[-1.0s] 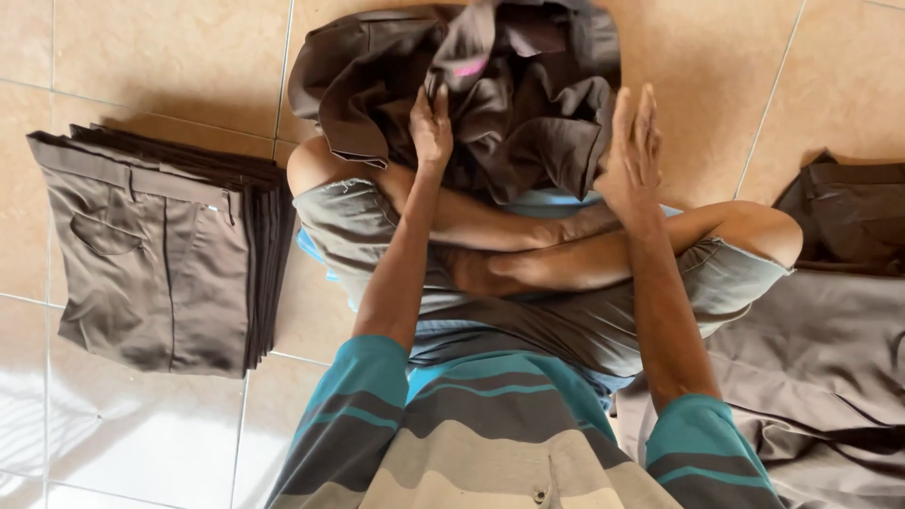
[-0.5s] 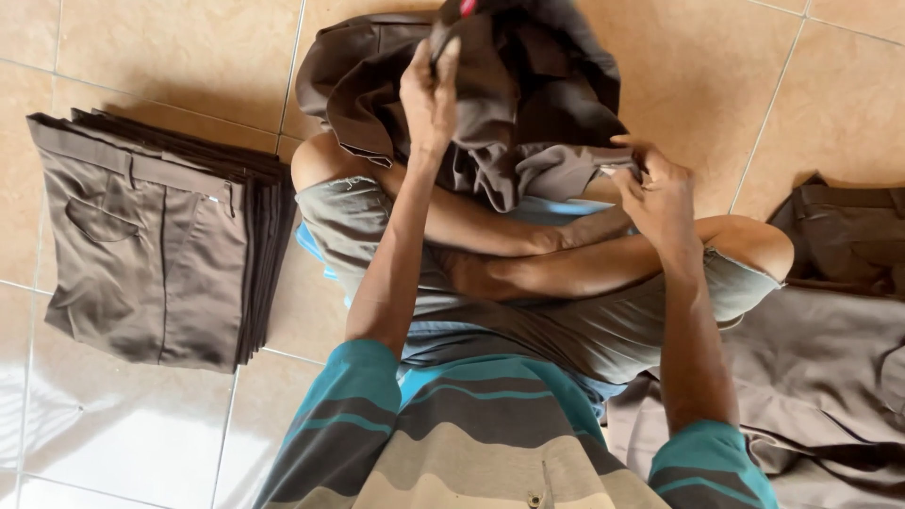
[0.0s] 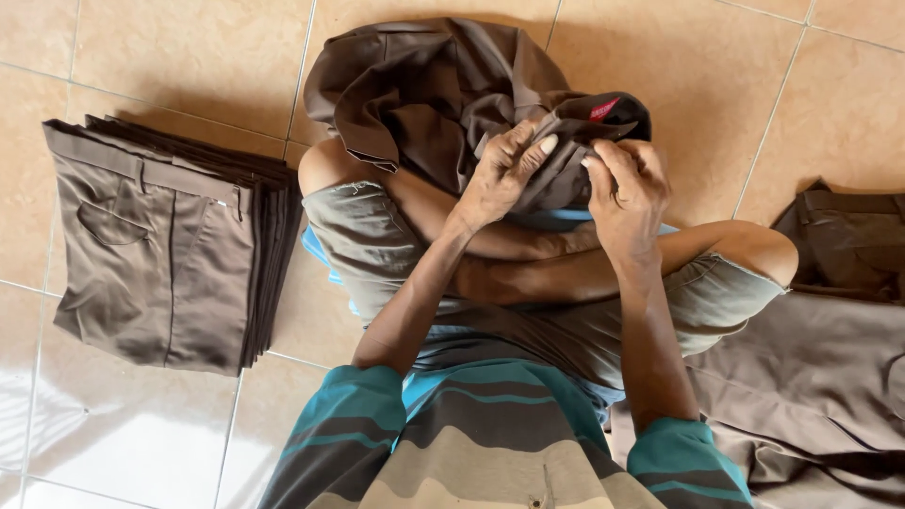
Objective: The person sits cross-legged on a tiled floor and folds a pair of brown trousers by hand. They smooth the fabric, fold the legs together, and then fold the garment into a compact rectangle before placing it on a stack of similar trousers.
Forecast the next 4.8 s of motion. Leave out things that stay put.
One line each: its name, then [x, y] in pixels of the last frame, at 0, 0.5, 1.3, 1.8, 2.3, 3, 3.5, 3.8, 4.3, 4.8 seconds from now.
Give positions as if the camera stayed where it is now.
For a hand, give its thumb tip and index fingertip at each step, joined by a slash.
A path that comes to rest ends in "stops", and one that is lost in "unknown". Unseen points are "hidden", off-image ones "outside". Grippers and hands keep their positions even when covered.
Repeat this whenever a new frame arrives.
brown trousers: [460, 110] [460, 110] [493, 106] [581, 79] [564, 68] [556, 77] [543, 58] [542, 69] [553, 79] [553, 76]
left hand: [560, 132]/[570, 129] [573, 174]/[568, 142] [633, 133]/[653, 108] [420, 71]/[407, 70] [365, 48]/[349, 42] [355, 100]/[348, 94] [328, 85]/[316, 83] [317, 82]/[305, 81] [323, 78]/[313, 77] [321, 76]/[319, 77]
right hand: [591, 153]/[596, 140] [589, 137]/[596, 138] [439, 158]/[459, 120] [609, 134]/[617, 131] [596, 151]/[599, 144] [590, 88]/[581, 71] [557, 127]/[603, 78] [612, 167]/[621, 167] [566, 119]/[576, 70] unknown

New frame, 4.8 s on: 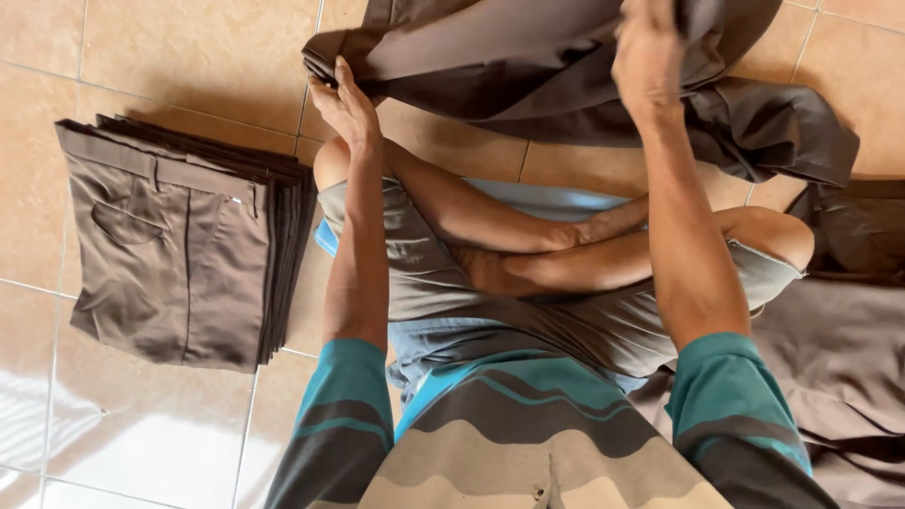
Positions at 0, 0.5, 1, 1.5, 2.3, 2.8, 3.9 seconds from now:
brown trousers: [573, 64] [570, 70] [573, 73] [577, 72] [574, 81] [581, 86] [585, 73]
left hand: [340, 67]/[336, 69] [343, 71]/[330, 68] [332, 75]/[332, 82] [328, 77]/[328, 84] [323, 75]/[320, 80] [325, 76]/[318, 80] [517, 109]/[529, 101]

